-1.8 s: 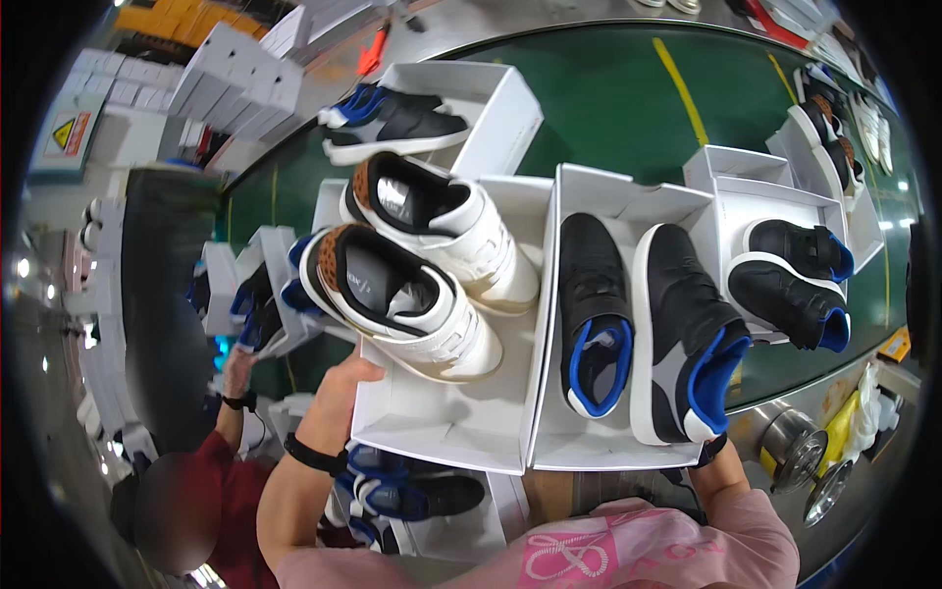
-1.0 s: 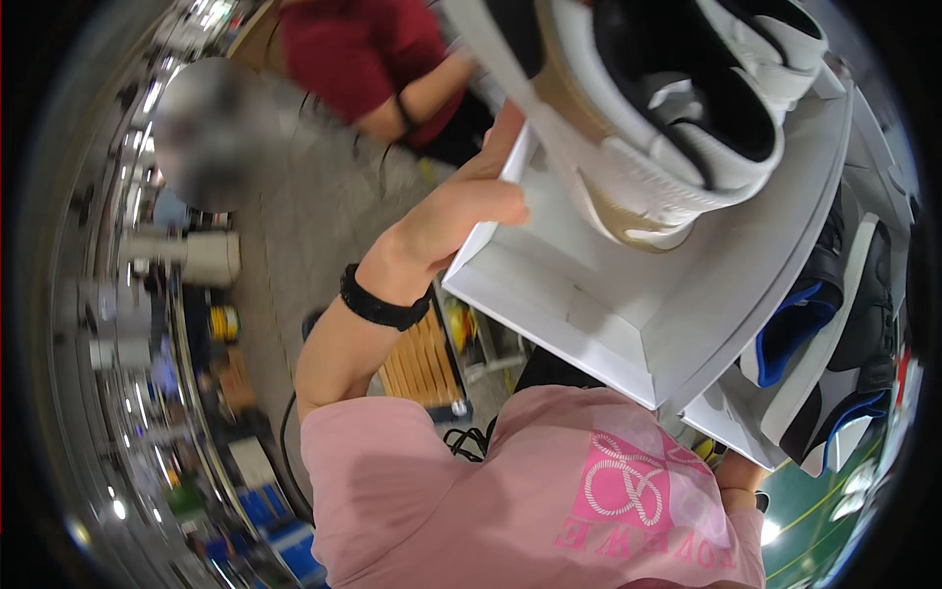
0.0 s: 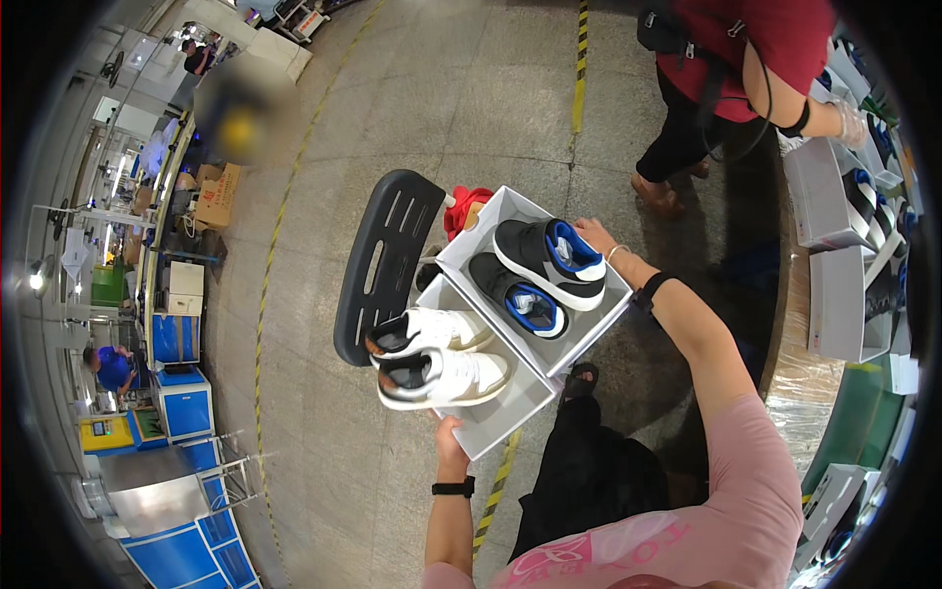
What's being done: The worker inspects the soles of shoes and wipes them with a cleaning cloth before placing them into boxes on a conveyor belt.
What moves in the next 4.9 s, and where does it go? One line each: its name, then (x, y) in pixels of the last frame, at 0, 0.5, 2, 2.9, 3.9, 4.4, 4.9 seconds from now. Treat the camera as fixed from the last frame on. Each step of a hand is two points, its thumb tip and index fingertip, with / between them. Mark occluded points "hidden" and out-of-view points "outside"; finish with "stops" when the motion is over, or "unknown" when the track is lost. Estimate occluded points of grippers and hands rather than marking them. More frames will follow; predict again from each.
pair of black sneakers with blue lining: hidden hidden hidden (901, 343) (887, 376) (891, 362) (891, 368)
open white shoebox: hidden hidden hidden (882, 364) (872, 383) stops
pair of black sneakers with blue lining: (844, 523) (844, 523) (844, 523) (835, 509) (837, 495) (863, 463) (864, 460)
white shoebox with upturned lid on top: (827, 516) (827, 516) (827, 516) (827, 497) (838, 488) (857, 471) (859, 470)
left hand: (458, 418)/(450, 396) (466, 440)/(457, 430) (899, 349)/(903, 350) (885, 323)/(884, 325) (882, 349)/(878, 351) (883, 337)/(878, 337) (882, 346)/(876, 348)
right hand: (562, 241)/(554, 231) (662, 260)/(654, 262) (820, 444)/(815, 439) (787, 526)/(791, 519) (803, 541)/(799, 535) (810, 535)/(809, 532) (830, 507)/(835, 509)

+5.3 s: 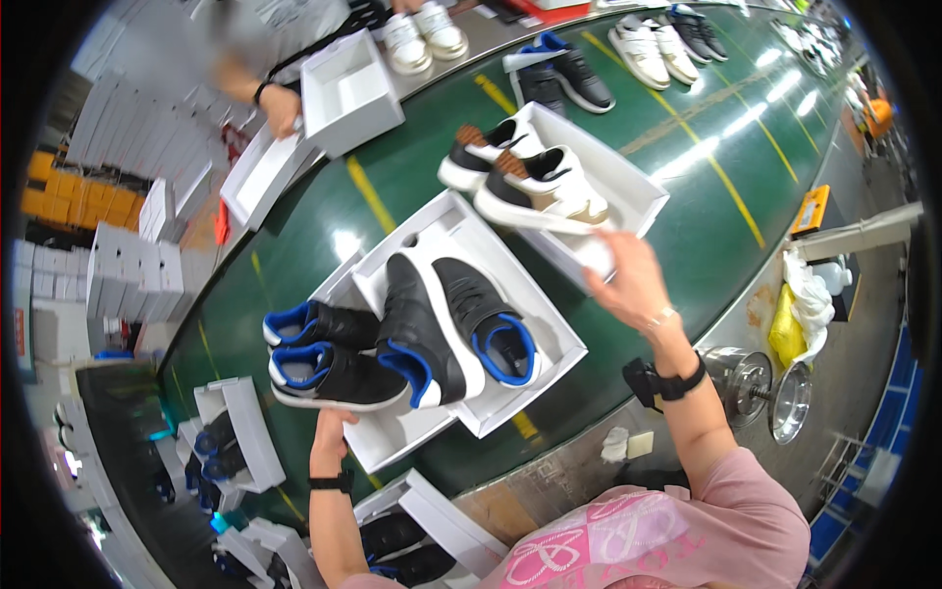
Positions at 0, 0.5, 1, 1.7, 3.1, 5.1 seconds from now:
pair of black sneakers with blue lining: (333, 356) (421, 290) (583, 180) (570, 179) (534, 466) hidden
open white shoebox: (383, 383) (453, 329) (612, 234) (578, 249) stops
pair of black sneakers with blue lining: (453, 324) (553, 256) (706, 172) (677, 190) stops
white shoebox with upturned lid on top: (468, 312) (561, 252) (693, 177) (680, 213) stops
white shoebox with white and tan sneakers: (570, 191) (644, 160) (750, 128) (746, 200) stops
small white cleaning cloth: (615, 445) (615, 445) (615, 445) (615, 445) (609, 450) (811, 360)
left hand: (356, 416)/(356, 396) (434, 357)/(435, 337) (597, 240)/(557, 213) (486, 200)/(494, 186) (520, 509)/(506, 511) unknown
right hand: (589, 271)/(595, 242) (661, 238)/(661, 237) (763, 184)/(756, 177) (540, 165)/(544, 154) (612, 457)/(610, 429) (796, 370)/(809, 348)

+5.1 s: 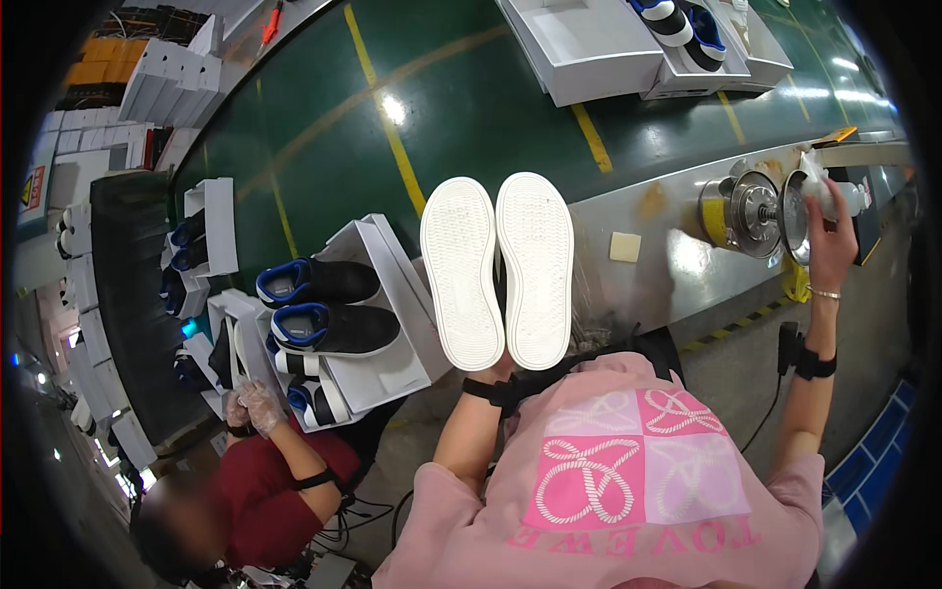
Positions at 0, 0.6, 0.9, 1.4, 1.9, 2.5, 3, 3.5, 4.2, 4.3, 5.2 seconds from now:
pair of black sneakers with blue lining: hidden hidden hidden hidden hidden hidden (521, 306) (523, 296) (531, 297) (538, 285) (558, 310)
small white cleaning cloth: (817, 196) (535, 226) (530, 290) (540, 206) (563, 237) (533, 286) (590, 252) (587, 287) (539, 360) (558, 257) (553, 228)
right hand: (801, 201)/(814, 181) (539, 245)/(529, 222) (550, 283)/(525, 273) (545, 224)/(536, 205) (573, 252)/(556, 234) (543, 282)/(522, 271) (582, 262)/(584, 241) (587, 294)/(582, 274) (555, 348)/(525, 345) (560, 276)/(540, 260) (547, 242)/(542, 220)

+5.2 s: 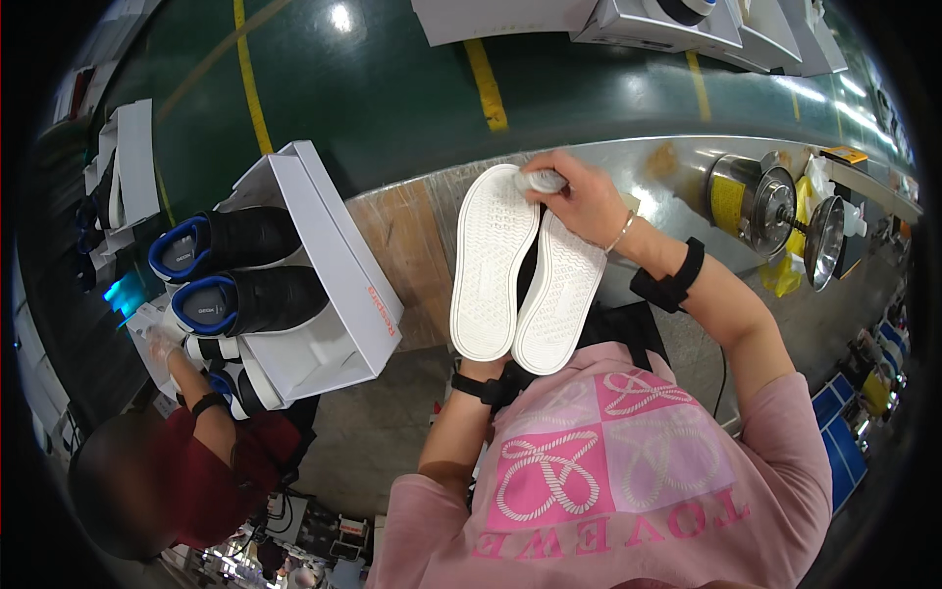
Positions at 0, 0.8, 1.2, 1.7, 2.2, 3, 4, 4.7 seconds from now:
pair of black sneakers with blue lining: (524, 271) hidden hidden hidden hidden hidden (498, 281) (493, 280)
small white cleaning cloth: (540, 181) (456, 355) (464, 377) (466, 319) (515, 187) (522, 176) (456, 298) (447, 252)
right hand: (530, 197)/(528, 169) (477, 345)/(446, 351) (490, 368)/(451, 377) (483, 301)/(452, 302) (525, 215)/(500, 196) (523, 205)/(509, 186) (475, 299)/(442, 297) (464, 260)/(433, 249)

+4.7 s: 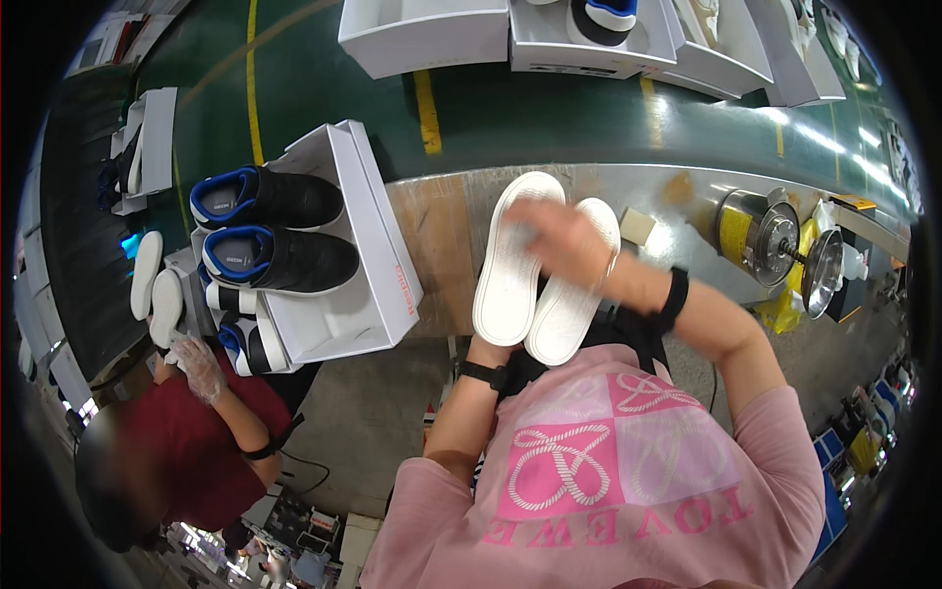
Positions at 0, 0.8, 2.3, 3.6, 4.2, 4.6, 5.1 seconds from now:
pair of black sneakers with blue lining: (545, 271) hidden hidden (527, 262) (535, 252) (521, 266) (228, 15)
small white cleaning cloth: (517, 234) (605, 276) (576, 217) (622, 254) (478, 329) (605, 130) (588, 197)
right hand: (529, 244)/(507, 228) (597, 292)/(597, 275) (591, 227)/(579, 205) (620, 263)/(619, 243) (497, 339)/(467, 333) (594, 139)/(602, 114) (579, 205)/(588, 183)

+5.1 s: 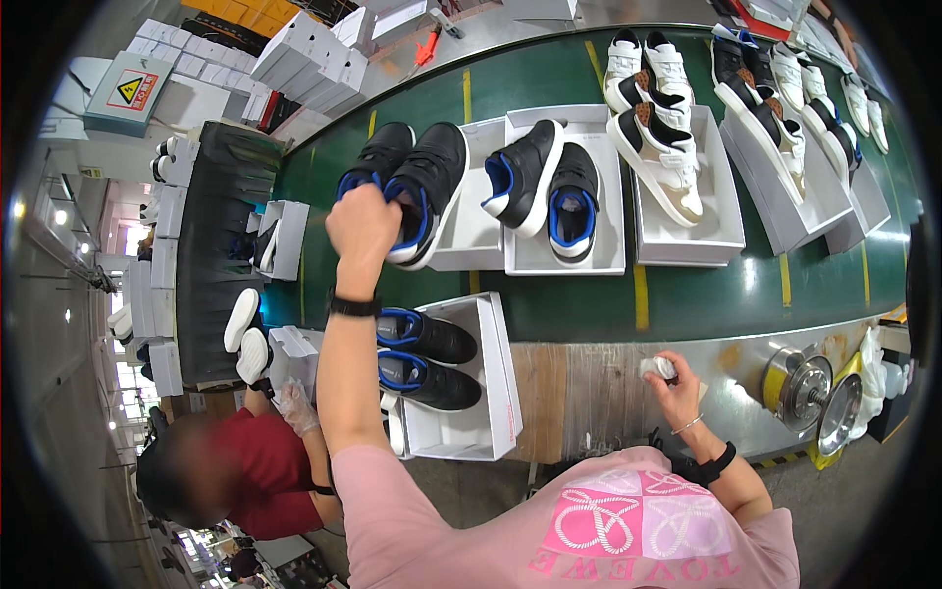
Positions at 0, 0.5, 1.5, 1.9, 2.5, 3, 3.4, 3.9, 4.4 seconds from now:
pair of black sneakers with blue lining: (403, 188) (453, 184) (446, 180) stops
pair of black sneakers with blue lining: (540, 188) (540, 188) (533, 198) (533, 198) (598, 226) (629, 386) (622, 380) (613, 388) (617, 416)
small white cleaning cloth: (656, 368) (659, 344) (687, 345) (691, 354) (728, 380) (867, 425) (851, 407) (856, 401) (682, 443)
left hand: (392, 201)/(374, 207) (426, 166)/(436, 162) (544, 237)/(577, 216) (553, 279)/(546, 249) (631, 378)/(617, 352) (633, 447)/(626, 413) (617, 418)/(631, 377) (594, 419)/(607, 391) (600, 423)/(629, 414)
right hand: (648, 374)/(658, 356) (650, 350)/(659, 333) (680, 351)/(688, 335) (684, 357)/(692, 340) (717, 383)/(727, 365) (858, 425)/(874, 417) (850, 409)/(862, 395) (855, 400)/(867, 387) (691, 440)/(690, 426)

